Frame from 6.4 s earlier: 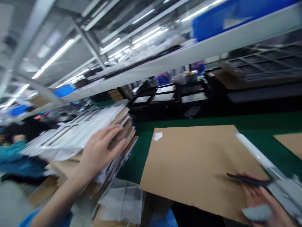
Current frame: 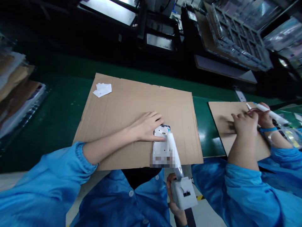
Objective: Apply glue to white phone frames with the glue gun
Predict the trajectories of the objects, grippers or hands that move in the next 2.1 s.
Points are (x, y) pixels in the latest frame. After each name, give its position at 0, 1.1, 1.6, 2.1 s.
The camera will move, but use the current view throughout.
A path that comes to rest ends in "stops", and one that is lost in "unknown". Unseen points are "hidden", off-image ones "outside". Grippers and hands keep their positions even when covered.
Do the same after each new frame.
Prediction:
glue gun with white tube: (181, 181) hidden (179, 176) (178, 171)

